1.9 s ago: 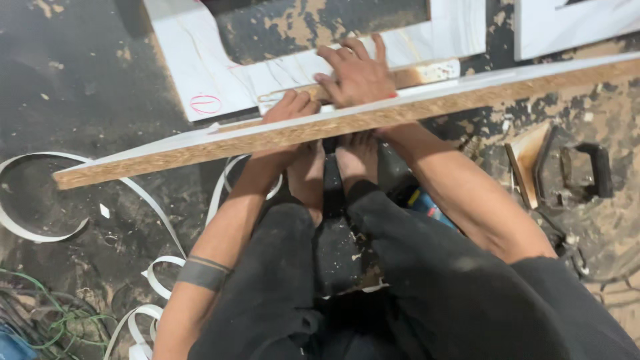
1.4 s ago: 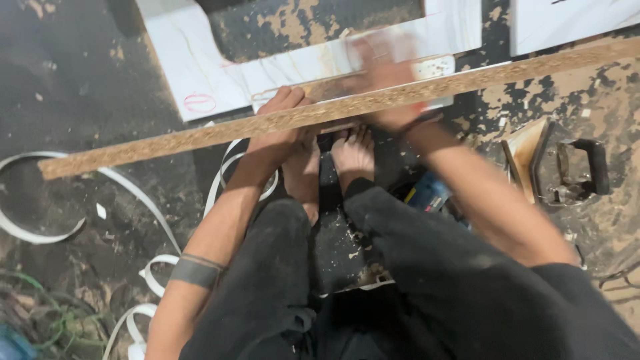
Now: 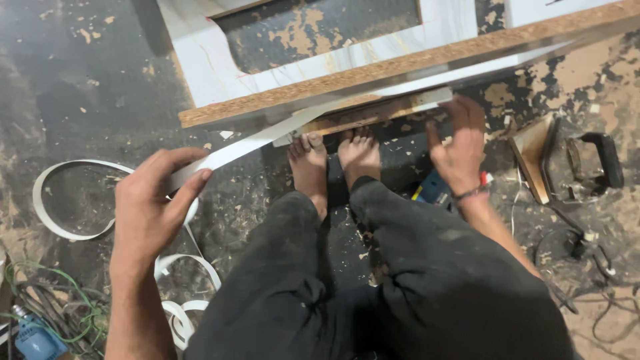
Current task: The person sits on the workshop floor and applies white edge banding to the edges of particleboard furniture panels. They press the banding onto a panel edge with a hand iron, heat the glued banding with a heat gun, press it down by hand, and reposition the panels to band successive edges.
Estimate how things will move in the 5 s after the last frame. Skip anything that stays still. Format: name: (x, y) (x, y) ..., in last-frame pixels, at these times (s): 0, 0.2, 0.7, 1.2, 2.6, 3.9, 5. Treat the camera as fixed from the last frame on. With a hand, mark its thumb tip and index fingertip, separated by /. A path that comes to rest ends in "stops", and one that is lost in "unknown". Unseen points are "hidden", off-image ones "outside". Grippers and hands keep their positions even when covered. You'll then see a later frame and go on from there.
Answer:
long white edge banding strip: (185, 258) (232, 242) (224, 229) (181, 250) (187, 297) (189, 302) (186, 315)
left hand: (207, 173)/(200, 155) (270, 170)/(264, 144) (228, 160)/(227, 144) (254, 159)/(249, 142) (301, 143)/(300, 134) (308, 150)/(305, 120) (330, 111)/(324, 98)
right hand: (431, 128)/(443, 107) (458, 176)/(468, 163) (366, 128)/(366, 113) (303, 126)/(313, 119) (306, 131)/(305, 124) (310, 119)/(314, 106) (431, 233)/(443, 206)

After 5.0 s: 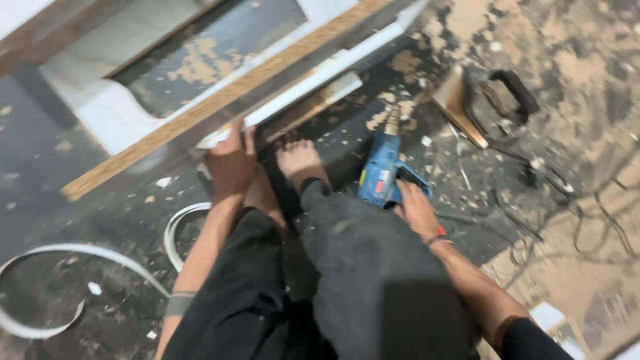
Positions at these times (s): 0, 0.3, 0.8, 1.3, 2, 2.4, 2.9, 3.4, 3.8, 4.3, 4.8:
blue heat gun: (383, 168) (382, 160) (429, 150) (422, 66) (410, 61) (378, 75) (350, 87) (409, 59) (371, 75) (340, 89) (334, 93)
left hand: (251, 126)/(241, 116) (254, 125)/(245, 116) (252, 126)/(243, 119) (256, 125)/(244, 119) (283, 177)/(282, 150) (288, 176)/(286, 160) (288, 176)/(285, 160) (269, 160)/(270, 146) (290, 186)/(290, 174) (293, 176)/(290, 169) (293, 179)/(290, 171)
right hand: (395, 206)/(397, 177) (394, 210)/(399, 178) (437, 186)/(430, 174) (466, 114)/(439, 117) (461, 107)/(436, 117) (434, 119)/(400, 118) (409, 125)/(376, 124) (466, 104)/(440, 111) (430, 117)/(405, 121) (399, 127)/(375, 131) (389, 129)/(358, 131)

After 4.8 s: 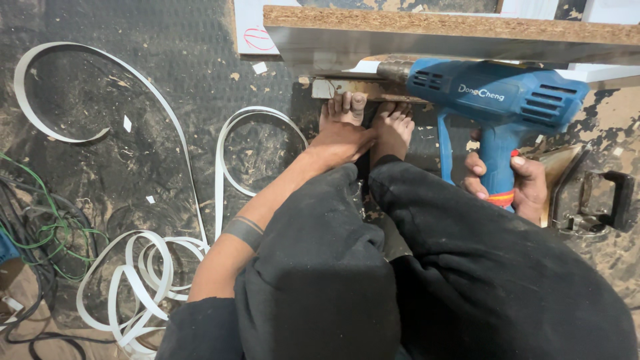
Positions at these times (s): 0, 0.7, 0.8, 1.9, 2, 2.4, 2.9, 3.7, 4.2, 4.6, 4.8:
blue heat gun: (500, 98) (574, 110) (591, 111) (580, 108) (568, 107) (544, 104) (518, 102) (485, 96) (462, 104) stops
left hand: (370, 147)/(371, 138) (370, 132)/(380, 121) (368, 117)/(375, 106) (369, 150)/(374, 137) (369, 150)/(373, 138) (369, 149)/(373, 139) (371, 148)/(369, 140) (366, 150)/(374, 135) (362, 150)/(367, 141) stops
right hand: (518, 164)/(479, 146) (591, 183)/(550, 161) (612, 184)/(568, 164) (600, 180)/(562, 165) (591, 178)/(552, 159) (572, 174)/(534, 154) (542, 168)/(505, 147) (510, 157)/(468, 140) (489, 161)/(450, 138) (486, 159)/(449, 138) (488, 159)/(454, 136)

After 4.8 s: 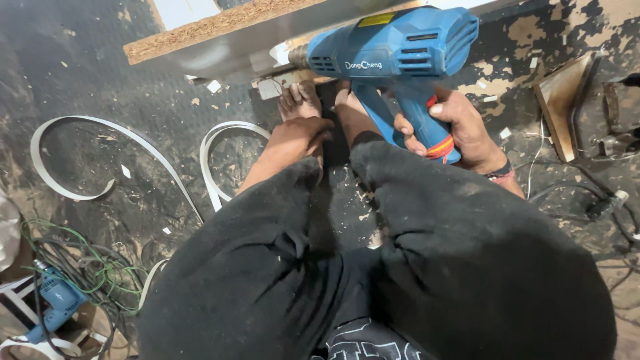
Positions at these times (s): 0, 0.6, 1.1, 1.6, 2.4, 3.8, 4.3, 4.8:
blue heat gun: (390, 55) (404, 92) (380, 119) (366, 133) (426, 129) (423, 77) (409, 76) (478, 68)
right hand: (435, 107)/(398, 93) (434, 110)/(401, 105) (437, 99)/(403, 94) (432, 93)/(410, 113) (519, 87)/(486, 82) (518, 92)/(486, 63) (485, 99)/(457, 80) (549, 94)/(511, 80)

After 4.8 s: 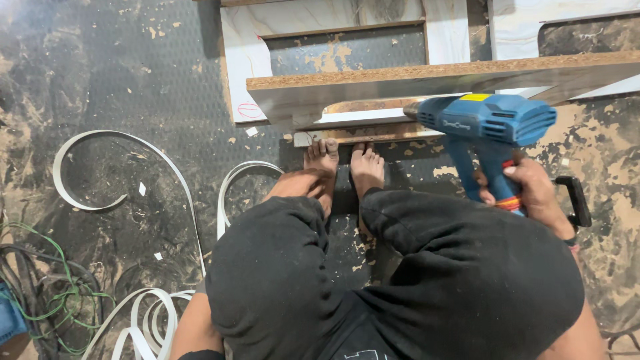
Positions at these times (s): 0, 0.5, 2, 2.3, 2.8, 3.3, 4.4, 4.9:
white laminated particleboard panel with cutout: (440, 83) (440, 83) (396, 93) (388, 97) (339, 53) (337, 66) (362, 63) (385, 69)
blue heat gun: (480, 123) (422, 125) (417, 168) stops
right hand: (510, 170)/(483, 160) (455, 170)/(433, 162) (392, 104)/(396, 92) (361, 103)/(371, 87) (349, 131)/(364, 86) (328, 145)/(327, 110) (327, 146)/(342, 127) (332, 140)/(351, 84)

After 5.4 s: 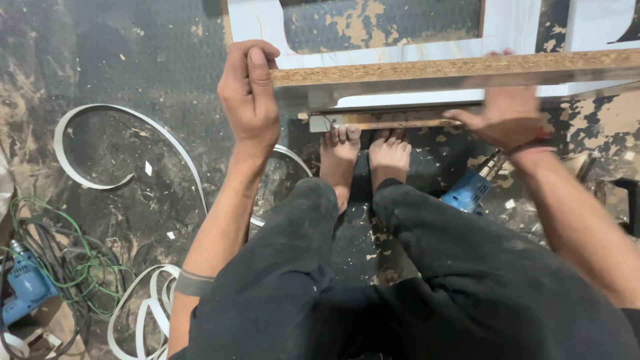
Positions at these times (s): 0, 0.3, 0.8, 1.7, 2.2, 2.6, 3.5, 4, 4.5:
white laminated particleboard panel with cutout: (440, 80) (434, 78) (437, 65) stops
long white edge banding strip: (160, 275) (160, 275) (146, 317) (160, 292) (181, 285) (173, 232) outside (235, 314) (313, 196)
left hand: (256, 53)/(271, 55) (260, 72)/(265, 60) (188, 153)/(173, 154) outside (279, 149)/(280, 136) (146, 138)/(134, 126) (429, 115)/(424, 93) (313, 95)/(320, 63) (271, 123)/(242, 45)
right hand: (434, 114)/(475, 63) (343, 128)/(352, 71) (466, 136)/(485, 113) (448, 169)/(422, 135) (461, 155)/(439, 129) (452, 141)/(439, 110) (515, 119)/(532, 68) outside outside

